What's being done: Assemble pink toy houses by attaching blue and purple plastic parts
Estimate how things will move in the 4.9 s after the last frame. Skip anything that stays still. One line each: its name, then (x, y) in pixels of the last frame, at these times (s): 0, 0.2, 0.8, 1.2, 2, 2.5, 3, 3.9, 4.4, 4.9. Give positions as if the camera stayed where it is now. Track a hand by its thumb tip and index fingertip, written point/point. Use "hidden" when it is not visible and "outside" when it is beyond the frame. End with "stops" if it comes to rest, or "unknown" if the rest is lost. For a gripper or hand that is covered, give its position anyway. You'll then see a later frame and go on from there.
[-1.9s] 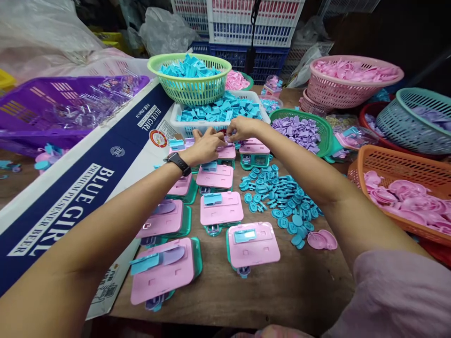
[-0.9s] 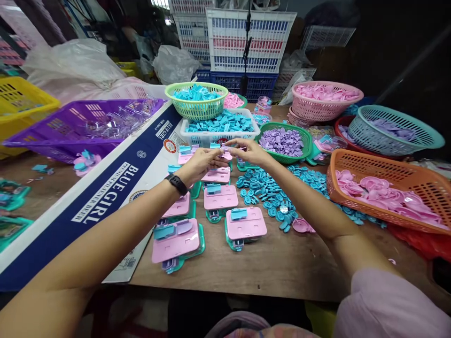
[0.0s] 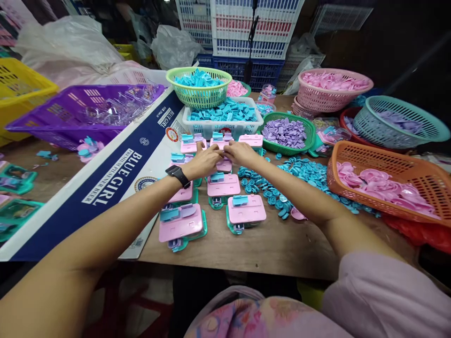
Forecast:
small purple plastic part: hidden hidden (242, 163) (236, 168) (229, 174) hidden hidden hidden (232, 177) (232, 177)
small purple plastic part: hidden hidden hidden hidden hidden (257, 178) (263, 181) (258, 199) stops
left hand: (210, 164)/(223, 166) (213, 163)/(224, 164) (249, 171)/(243, 165) (239, 173)/(236, 168) (214, 187)/(230, 187) (256, 188)/(255, 178) (262, 185)/(260, 188) (255, 201)/(257, 202) (247, 209)/(258, 205) (280, 213)/(283, 211)
right hand: (226, 154)/(226, 154) (229, 146)/(232, 149) (236, 153)/(241, 163) (236, 176)/(231, 174) (232, 173)/(235, 176) (256, 176)/(254, 165) (268, 185)/(264, 174) (258, 194)/(254, 194) (252, 193)/(246, 193) (299, 196)/(287, 189)

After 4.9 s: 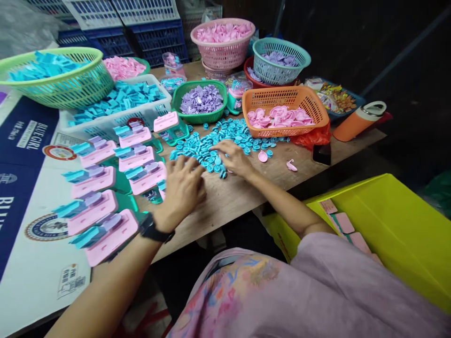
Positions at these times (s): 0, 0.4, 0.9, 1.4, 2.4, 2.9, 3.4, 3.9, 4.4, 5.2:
round pink plastic part: (240, 163) (241, 163) (216, 204) (168, 206) (75, 286) (94, 266) (94, 267) (97, 259) (100, 251) (100, 251)
round pink plastic part: hidden hidden (218, 170) (172, 195) stops
round pink plastic part: hidden hidden hidden hidden hidden hidden hidden (27, 268) (55, 231) (85, 222)
left hand: (202, 177)/(207, 174) (234, 167)/(237, 168) (209, 203)/(217, 199) (166, 216)/(177, 204) (54, 298)/(67, 279) (92, 281)/(87, 263) (91, 281)/(84, 263) outside/(11, 269) outside/(41, 237) (62, 248)/(85, 224)
right hand: (218, 154)/(206, 154) (247, 166)/(240, 166) (222, 175)/(216, 175) (176, 200)/(176, 203) (105, 279)/(90, 290) (102, 252)/(104, 259) (109, 258)/(96, 264) (18, 286)/(20, 286) (36, 240)/(53, 235) (85, 222)/(84, 225)

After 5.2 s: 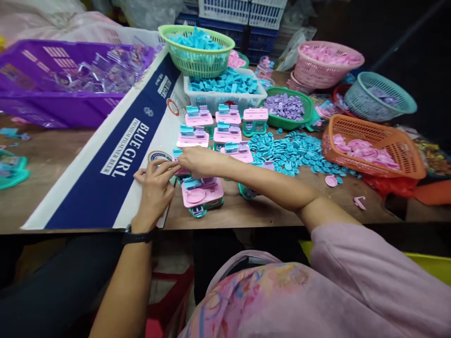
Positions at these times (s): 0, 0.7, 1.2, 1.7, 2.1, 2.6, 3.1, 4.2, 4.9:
round pink plastic part: (331, 180) (331, 180) (331, 180) (340, 182) (280, 149) (229, 155) hidden (233, 157) (233, 157)
round pink plastic part: (180, 167) (184, 167) (190, 163) stops
left hand: (166, 179)/(183, 169) (168, 177)/(186, 168) (172, 176)/(186, 164) (174, 174)/(189, 169) (173, 175)/(189, 168) (208, 173)/(226, 163) (227, 166)/(233, 167) (268, 188)/(274, 181) (266, 186)/(277, 181)
right hand: (190, 167)/(185, 170) (192, 165)/(192, 168) (206, 156)/(198, 162) (331, 175)/(336, 192) (288, 157)/(279, 153) (237, 161)/(232, 163) (244, 160)/(236, 161) (281, 179)/(279, 172) (280, 178)/(274, 174)

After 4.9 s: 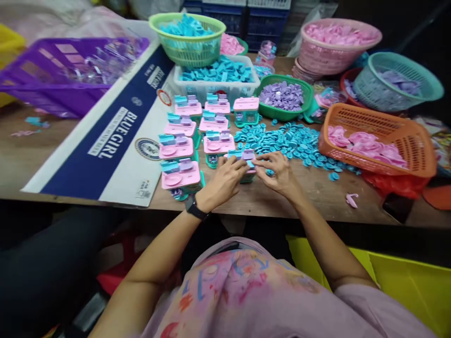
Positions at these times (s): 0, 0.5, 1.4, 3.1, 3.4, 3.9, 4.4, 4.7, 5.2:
Blue Girl cardboard sheet: (116, 133) (116, 133) (116, 133) (109, 141) (114, 135) stops
blue plastic disc: (269, 172) (189, 180) (189, 178) hidden hidden hidden hidden hidden hidden
blue plastic disc: hidden hidden hidden hidden hidden (270, 175) (235, 147) (225, 144) (225, 145)
blue plastic disc: hidden hidden hidden hidden hidden (259, 173) (226, 178) (232, 171) (230, 174)
left hand: (239, 177)/(251, 172) (185, 174)/(189, 178) (172, 194)/(187, 176) unknown
right hand: (255, 170)/(249, 165) (190, 188)/(182, 176) (181, 172)/(194, 176) (107, 86)/(125, 88) (270, 157)/(268, 159) (268, 177)/(270, 170) (223, 143)/(227, 143) (224, 146)/(227, 144) (228, 144)/(228, 143)

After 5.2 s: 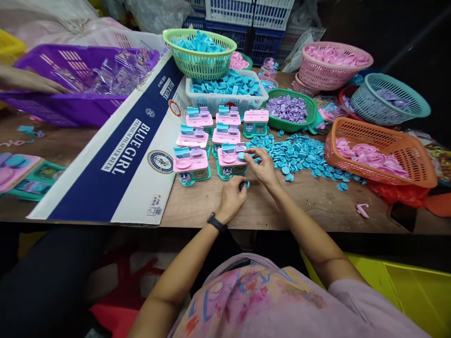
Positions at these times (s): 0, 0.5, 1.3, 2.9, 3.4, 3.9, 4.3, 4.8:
pink-roofed toy house: (193, 139) (193, 139) (193, 139) (193, 139) (196, 151) (200, 175) stops
pink-roofed toy house: (226, 136) (226, 136) (226, 136) (226, 136) (228, 156) (238, 178) stops
Blue Girl cardboard sheet: (130, 146) (130, 146) (130, 146) (140, 159) (129, 140) stops
blue plastic disc: (245, 185) (181, 172) (197, 158) hidden hidden hidden hidden hidden
left hand: (243, 185)/(247, 183) (186, 171)/(188, 161) (184, 168)/(190, 154) unknown
right hand: (245, 155)/(244, 153) (199, 164)/(196, 164) (207, 159)/(201, 156) (132, 88)/(128, 76) (235, 169)/(233, 141) (310, 183)/(307, 176) (398, 162)/(395, 153) (359, 158)/(356, 150)

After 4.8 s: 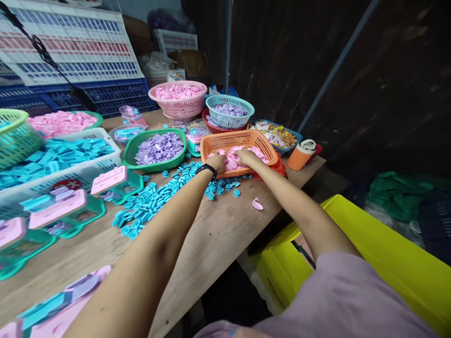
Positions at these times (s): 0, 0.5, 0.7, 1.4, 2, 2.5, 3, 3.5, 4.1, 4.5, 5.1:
handful of pink plastic parts: (234, 160) (229, 155) (216, 163) (207, 207) stops
round pink plastic part: hidden hidden hidden (151, 303) (152, 295) (136, 318) outside outside outside outside outside
round pink plastic part: hidden hidden hidden (182, 258) (190, 246) (172, 262) (69, 322) (48, 336) (55, 329) stops
left hand: (223, 166)/(225, 159) (214, 157)/(217, 151) (201, 176)/(205, 170) (173, 278)/(167, 266) (170, 279)/(160, 259) (156, 310)/(163, 302) outside outside outside outside outside/(92, 322)
right hand: (238, 162)/(234, 157) (232, 156)/(232, 151) (221, 171)/(219, 164) (194, 262)/(181, 263) (193, 255)/(192, 253) (172, 280)/(173, 275) outside/(65, 337) outside outside outside (165, 249)/(158, 250)

